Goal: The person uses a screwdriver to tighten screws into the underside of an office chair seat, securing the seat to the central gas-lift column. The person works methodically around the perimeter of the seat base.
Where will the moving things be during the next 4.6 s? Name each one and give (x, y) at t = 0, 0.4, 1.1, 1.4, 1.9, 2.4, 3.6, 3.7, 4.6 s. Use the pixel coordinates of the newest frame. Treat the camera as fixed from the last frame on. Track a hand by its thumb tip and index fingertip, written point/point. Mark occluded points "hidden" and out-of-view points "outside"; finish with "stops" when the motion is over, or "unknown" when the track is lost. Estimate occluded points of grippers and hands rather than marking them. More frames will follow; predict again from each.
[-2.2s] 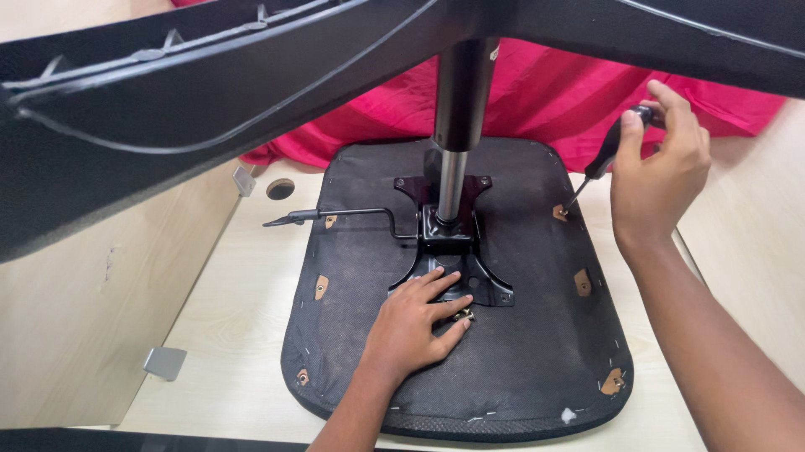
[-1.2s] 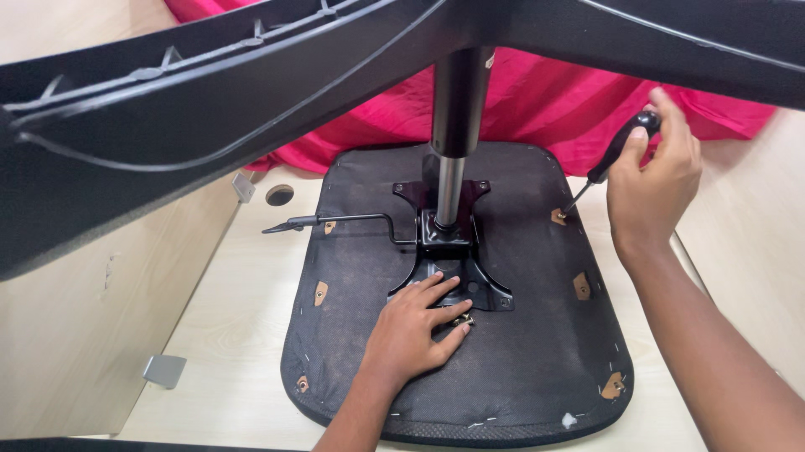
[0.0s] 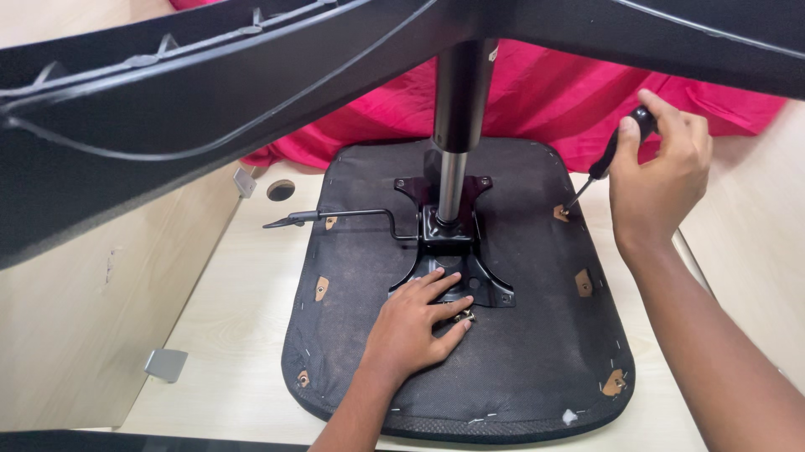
right hand: (627, 125)/(646, 99) (624, 126)/(640, 110) (636, 130)/(643, 101) (642, 126)/(655, 90) (629, 127)/(644, 101) (636, 133)/(663, 96) (639, 129)/(655, 99) (643, 129)/(667, 94) (633, 126)/(644, 99)

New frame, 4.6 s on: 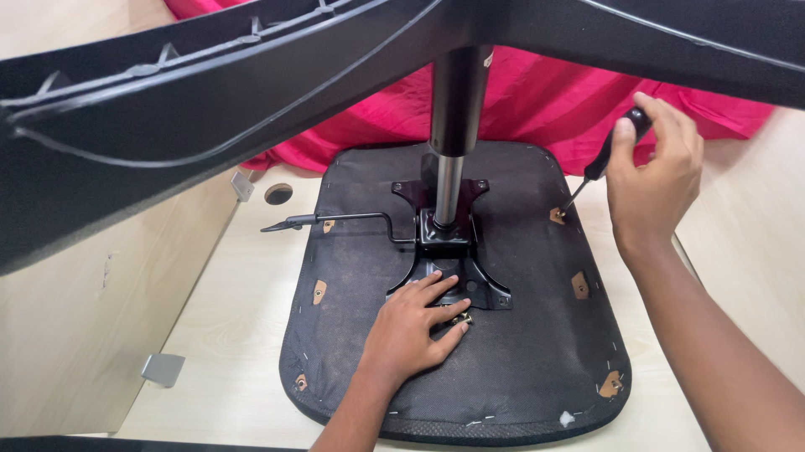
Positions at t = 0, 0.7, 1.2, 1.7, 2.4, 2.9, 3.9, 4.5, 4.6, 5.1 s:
right hand: (627, 129)/(639, 102) (632, 125)/(640, 99) (644, 127)/(657, 95) (633, 125)/(643, 104) (640, 129)/(658, 91) (632, 125)/(646, 94) (625, 125)/(640, 112) (636, 124)/(638, 96) (630, 125)/(639, 93) (633, 121)/(644, 100)

